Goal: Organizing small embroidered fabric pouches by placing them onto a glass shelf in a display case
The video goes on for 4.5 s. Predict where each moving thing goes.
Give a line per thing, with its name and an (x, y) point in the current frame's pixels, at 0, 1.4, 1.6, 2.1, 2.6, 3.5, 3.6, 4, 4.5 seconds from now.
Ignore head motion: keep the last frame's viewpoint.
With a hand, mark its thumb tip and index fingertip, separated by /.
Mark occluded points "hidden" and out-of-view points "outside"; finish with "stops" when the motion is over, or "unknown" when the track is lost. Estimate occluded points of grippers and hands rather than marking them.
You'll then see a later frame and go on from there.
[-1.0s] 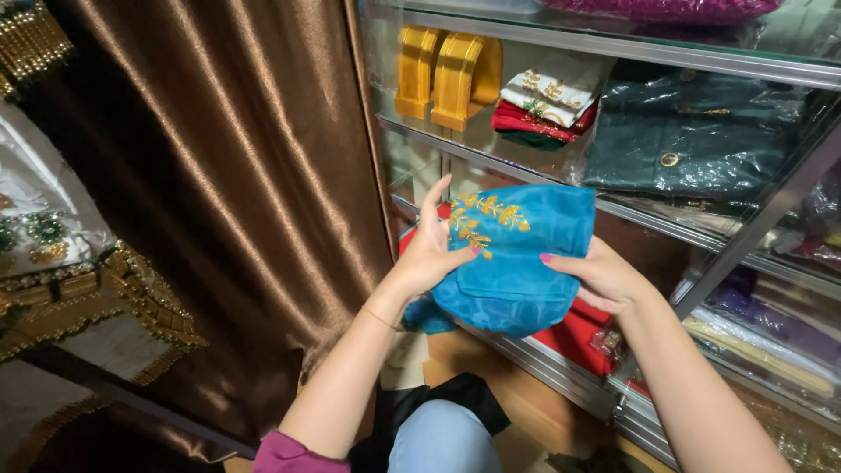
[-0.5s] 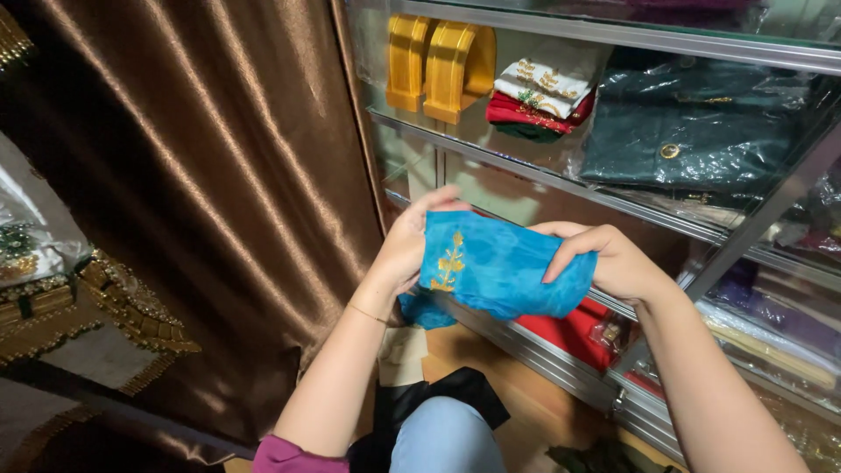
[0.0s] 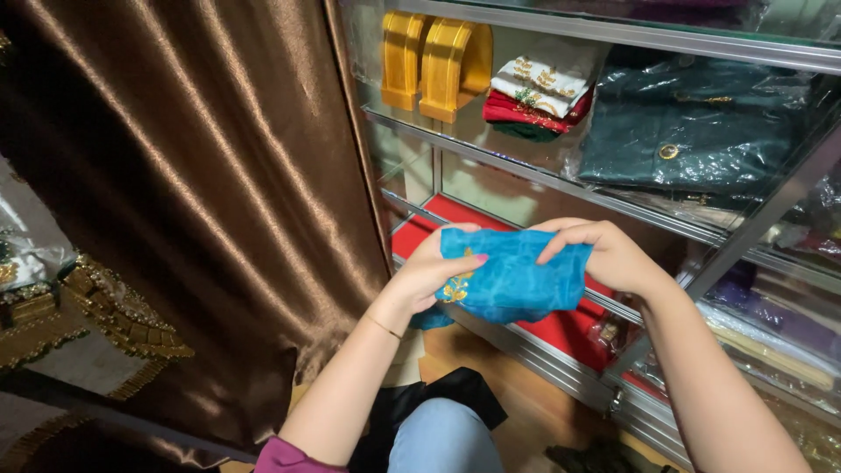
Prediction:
blue fabric pouch with gold embroidery: (513, 273) (524, 173) (534, 142) (542, 83) (545, 59) (524, 63) (524, 64) (522, 70) (506, 75)
left hand: (485, 259)/(476, 225) (496, 190)/(487, 192) (509, 153)/(498, 160) (521, 76)/(502, 71) (521, 61)/(532, 40) (513, 77)/(512, 68) (513, 78)/(512, 69) (499, 80)/(495, 77) (469, 111)/(465, 74)
right hand: (552, 258)/(537, 263) (544, 149)/(535, 162) (558, 121)/(552, 134) (570, 58)/(572, 55) (563, 63)/(565, 62) (531, 53)/(533, 47) (531, 54)/(536, 48) (531, 63)/(535, 63) (520, 60)/(522, 71)

